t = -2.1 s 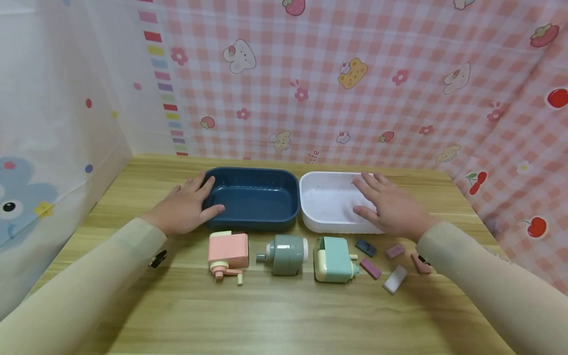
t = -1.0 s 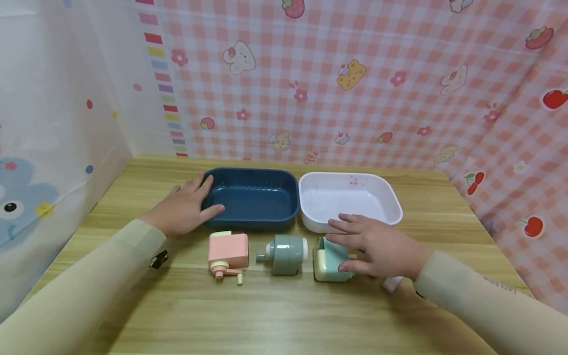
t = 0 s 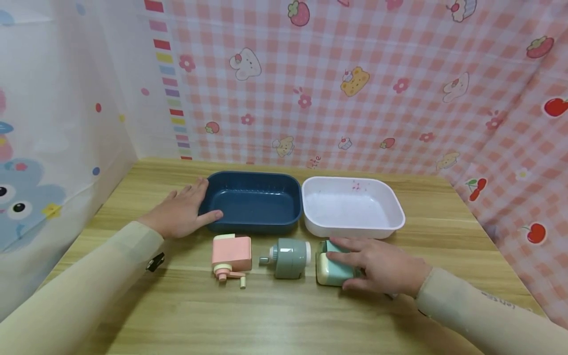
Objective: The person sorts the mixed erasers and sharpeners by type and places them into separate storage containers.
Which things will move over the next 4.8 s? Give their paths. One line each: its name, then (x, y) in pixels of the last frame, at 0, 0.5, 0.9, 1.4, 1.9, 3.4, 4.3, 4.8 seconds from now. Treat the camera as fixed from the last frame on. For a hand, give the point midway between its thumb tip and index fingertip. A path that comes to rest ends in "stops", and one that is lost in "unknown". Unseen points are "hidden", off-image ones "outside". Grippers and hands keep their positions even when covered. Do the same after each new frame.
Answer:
mint and cream crank sharpener: (335, 264) (336, 264) (338, 262) (339, 258) (341, 249) (303, 202) (256, 195) (246, 199)
right hand: (330, 266) (330, 266) (331, 266) (333, 263) (334, 257) (297, 211) (254, 201) (243, 204)

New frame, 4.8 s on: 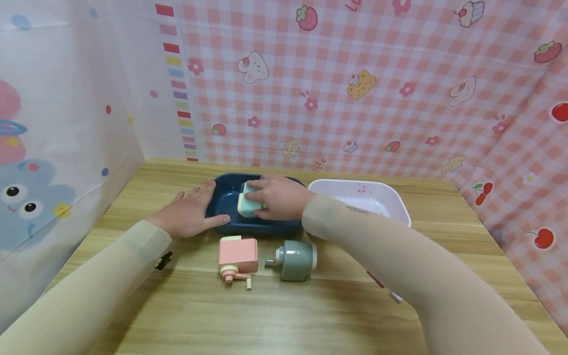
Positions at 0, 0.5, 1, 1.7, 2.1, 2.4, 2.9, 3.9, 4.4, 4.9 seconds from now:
mint and cream crank sharpener: (252, 200) (250, 205) (246, 207) (238, 207) (231, 208) stops
right hand: (249, 206) (247, 210) (246, 212) (240, 211) (236, 210) (234, 209) (234, 206) (269, 203) (283, 209) (296, 214)

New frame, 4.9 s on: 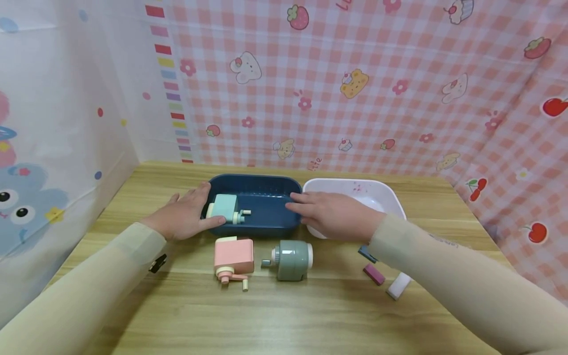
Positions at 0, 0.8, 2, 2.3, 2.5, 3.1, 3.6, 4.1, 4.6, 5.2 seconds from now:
right hand: (291, 214) (296, 234) (290, 261) stops

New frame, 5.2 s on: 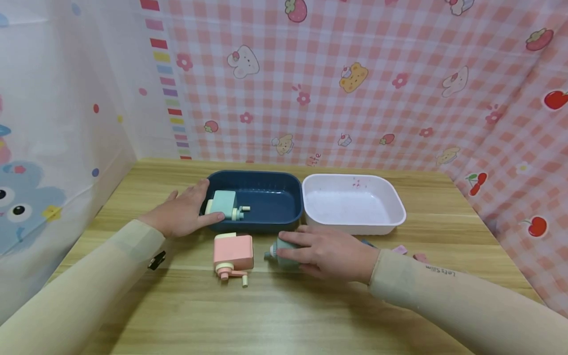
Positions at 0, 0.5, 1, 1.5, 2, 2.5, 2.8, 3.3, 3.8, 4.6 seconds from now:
gray-green rounded sharpener: (289, 251) (290, 245) (288, 237) (283, 224) (273, 209) (265, 195) (259, 191) (254, 191) (252, 193) (251, 197)
right hand: (287, 257) (289, 254) (287, 247) (282, 234) (272, 220) (263, 204) (258, 200) (251, 197) (248, 198) (248, 201)

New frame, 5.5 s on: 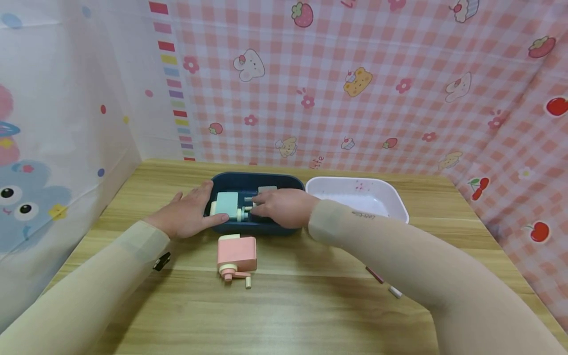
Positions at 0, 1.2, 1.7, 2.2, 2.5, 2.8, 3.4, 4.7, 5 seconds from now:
right hand: (256, 211) (258, 205) (259, 202) (256, 201) (257, 204) (257, 202) (256, 201) (249, 233) (244, 245)

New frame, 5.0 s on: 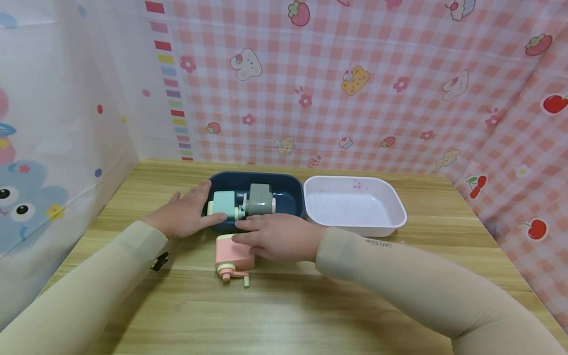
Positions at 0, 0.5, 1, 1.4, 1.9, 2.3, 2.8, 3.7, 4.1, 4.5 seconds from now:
pink and cream crank sharpener: (234, 254) (234, 254) (234, 254) (239, 254) (245, 255) (248, 256) (254, 259) (257, 263) stops
right hand: (242, 244) (234, 257) (237, 260) (238, 258) (241, 257) (243, 258) (255, 260) (257, 263) stops

